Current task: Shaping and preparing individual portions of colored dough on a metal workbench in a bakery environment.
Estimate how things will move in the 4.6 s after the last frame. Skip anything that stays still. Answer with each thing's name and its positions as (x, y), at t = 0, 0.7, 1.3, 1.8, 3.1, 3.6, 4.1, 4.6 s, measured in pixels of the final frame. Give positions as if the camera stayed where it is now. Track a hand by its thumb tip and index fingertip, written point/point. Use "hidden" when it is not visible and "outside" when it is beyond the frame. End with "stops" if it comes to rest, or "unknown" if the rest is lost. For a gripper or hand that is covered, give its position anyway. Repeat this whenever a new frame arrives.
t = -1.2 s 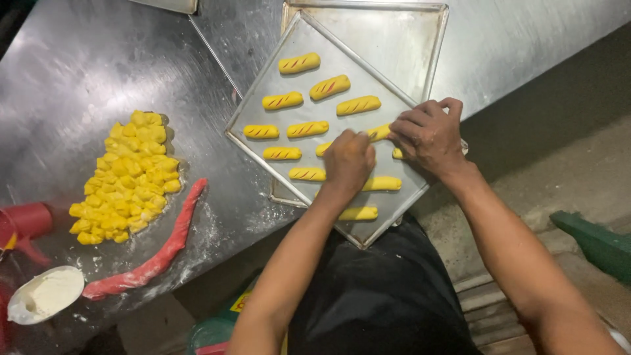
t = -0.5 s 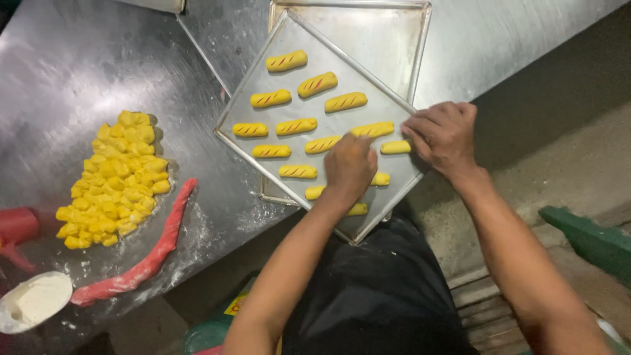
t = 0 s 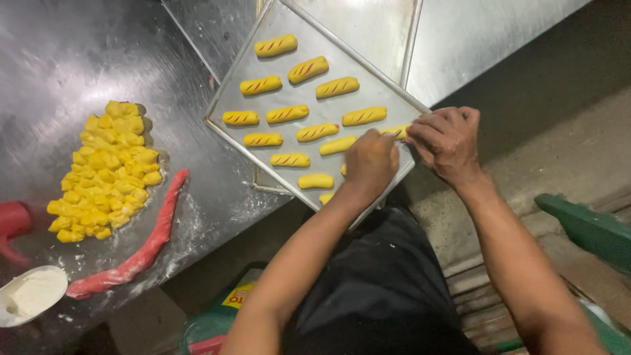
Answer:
small razor blade: hidden (324, 157) (326, 166) (327, 174) (314, 206) (302, 201) (291, 197) hidden
left hand: (393, 147)/(390, 143) (333, 164)/(334, 159) (336, 162)/(335, 160) (334, 179)/(334, 177) (319, 218)/(317, 215) (321, 222)/(320, 217) (297, 205)/(297, 198) (302, 206)/(300, 201)
right hand: (406, 141)/(411, 131) (382, 138)/(389, 132) (352, 155)/(350, 149) (363, 164)/(361, 155) (346, 211)/(336, 203) (343, 212)/(339, 204) (322, 203)/(315, 195) (316, 198)/(313, 191)

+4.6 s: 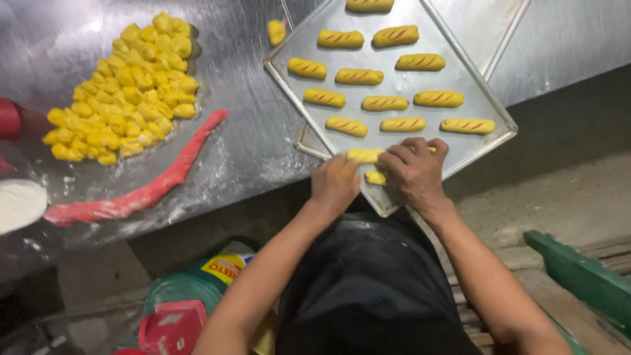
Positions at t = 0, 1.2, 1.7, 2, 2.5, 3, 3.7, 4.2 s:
metal baking tray of scored dough rolls: (390, 91) (432, 81) stops
small razor blade: hidden (354, 153) (252, 209) (197, 229) (124, 208) (84, 199) (55, 190) (55, 190)
small yellow dough lump: (276, 33) (276, 33) (276, 33) (270, 69) (129, 201) (98, 198) (66, 189) (66, 189)
red plastic dipper with brush: (8, 119) (8, 119) (8, 119) (8, 119) (8, 119) (8, 119) outside outside
left hand: (357, 171)/(359, 166) (359, 161)/(357, 158) (280, 201)/(283, 195) (234, 216)/(236, 209) (164, 194)/(168, 188) (133, 176)/(129, 182) (69, 153)/(88, 153) (53, 144)/(69, 152)
right hand: (381, 166)/(382, 157) (515, 158)/(514, 180) (366, 122)/(373, 103) (291, 85)/(277, 51) (161, 184)/(160, 172) (175, 169)/(178, 156) (230, 149)/(236, 136) (154, 186)/(158, 171)

